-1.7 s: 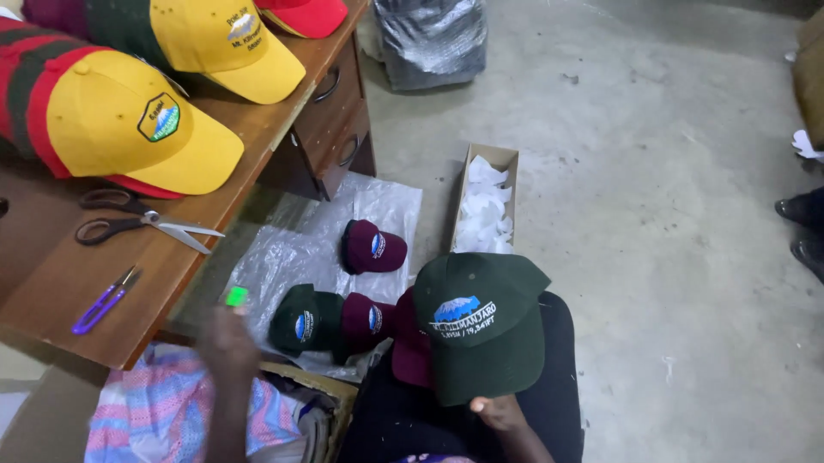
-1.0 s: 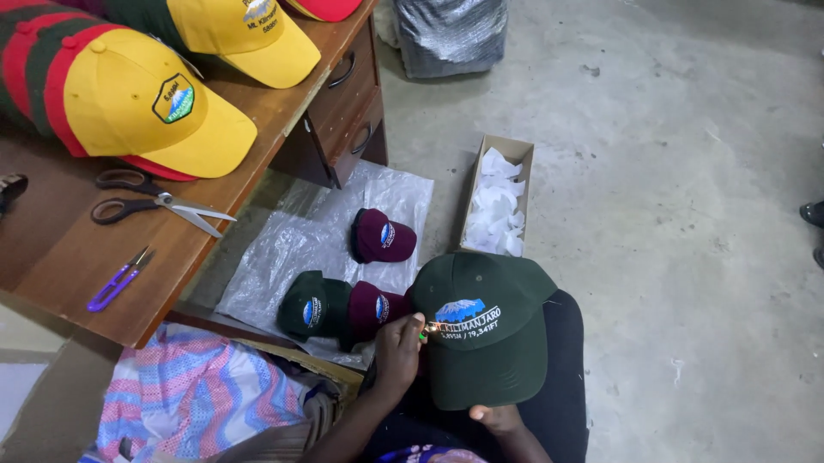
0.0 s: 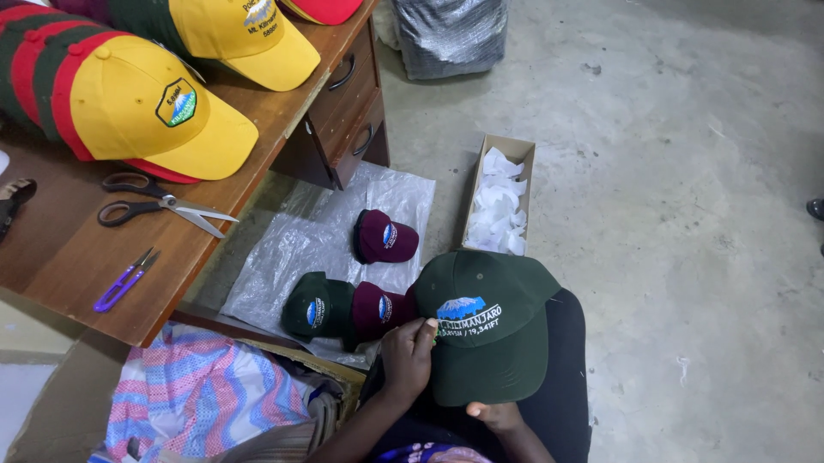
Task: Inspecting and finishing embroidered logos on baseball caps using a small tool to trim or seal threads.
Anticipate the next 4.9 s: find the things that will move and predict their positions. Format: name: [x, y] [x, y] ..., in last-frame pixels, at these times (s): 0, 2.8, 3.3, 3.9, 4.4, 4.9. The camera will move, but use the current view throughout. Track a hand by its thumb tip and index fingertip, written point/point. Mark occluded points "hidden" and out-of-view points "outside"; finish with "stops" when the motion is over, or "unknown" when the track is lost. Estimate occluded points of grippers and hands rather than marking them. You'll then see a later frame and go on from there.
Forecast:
green lighter: hidden hidden hidden [451, 340] [412, 292] [445, 357]
left hand: [431, 320]/[433, 345] [444, 328]/[432, 358] [448, 333]/[440, 358] [469, 361]/[489, 340] [434, 298]/[439, 274] [437, 342]/[432, 374]

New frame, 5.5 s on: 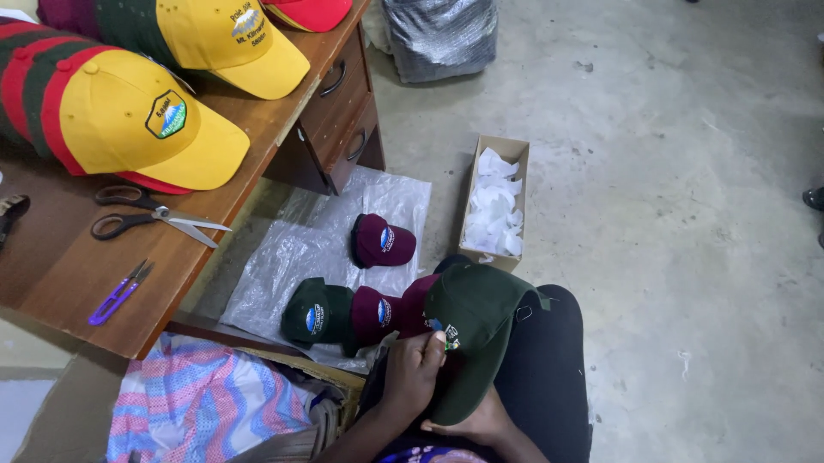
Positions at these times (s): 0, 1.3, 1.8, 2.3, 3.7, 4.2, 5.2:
green lighter: [447, 345] hidden hidden [441, 340] [311, 292] [292, 311] [165, 271]
dark green embroidered cap: [476, 334] [483, 331] [488, 329] [484, 326] [405, 289] [329, 314] [340, 329]
maroon embroidered cap: [416, 304] [416, 304] [416, 304] [416, 304] [416, 304] [443, 327] [447, 332]
left hand: [439, 333]/[436, 366] [442, 336]/[431, 367] [445, 335]/[435, 366] [436, 328]/[427, 361] [347, 288]/[327, 289] [311, 301]/[304, 304] [175, 282]/[153, 264]
right hand: [425, 427]/[440, 358] [437, 426]/[450, 365] [446, 457]/[457, 396] outside/[460, 444] [487, 342]/[469, 323] [463, 357]/[455, 341] [459, 394]/[437, 362]

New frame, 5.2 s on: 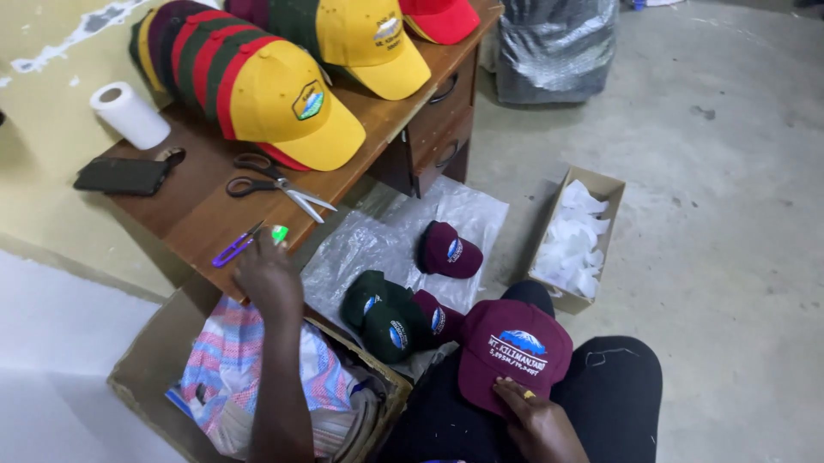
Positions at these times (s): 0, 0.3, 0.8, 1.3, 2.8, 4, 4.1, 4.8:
green lighter: [278, 235] [266, 235] [248, 240] [259, 248] stops
purple thread snips: [236, 246] [233, 240] [230, 233] [397, 270] hidden hidden hidden [521, 352]
maroon embroidered cap: [514, 355] [512, 351] [522, 354] [521, 353] [522, 353] [517, 296] [494, 283] [558, 352]
left hand: [281, 247]/[268, 228] [257, 241]/[250, 225] [229, 236]/[221, 231] [383, 270]/[396, 263] [519, 354]/[534, 350] [483, 329]/[486, 317] [484, 346]/[487, 322] [526, 362]/[529, 319]
right hand: [510, 421]/[495, 382] [503, 421]/[490, 384] [520, 388]/[516, 371] [546, 353]/[548, 345] [553, 347]/[552, 358] [587, 352]/[584, 347] [570, 364]/[563, 347] [622, 384]/[585, 348]

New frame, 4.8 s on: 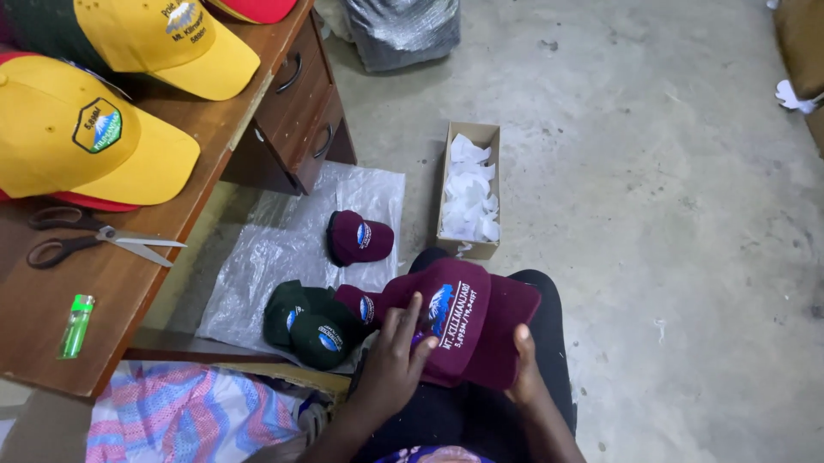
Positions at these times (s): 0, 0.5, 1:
maroon embroidered cap: [453, 322] [447, 329] [422, 319]
left hand: [431, 340]/[423, 296] [431, 344]/[428, 311] [473, 380]/[437, 307]
right hand: [520, 327]/[485, 303] [507, 307]/[476, 293] [442, 331]/[427, 319]

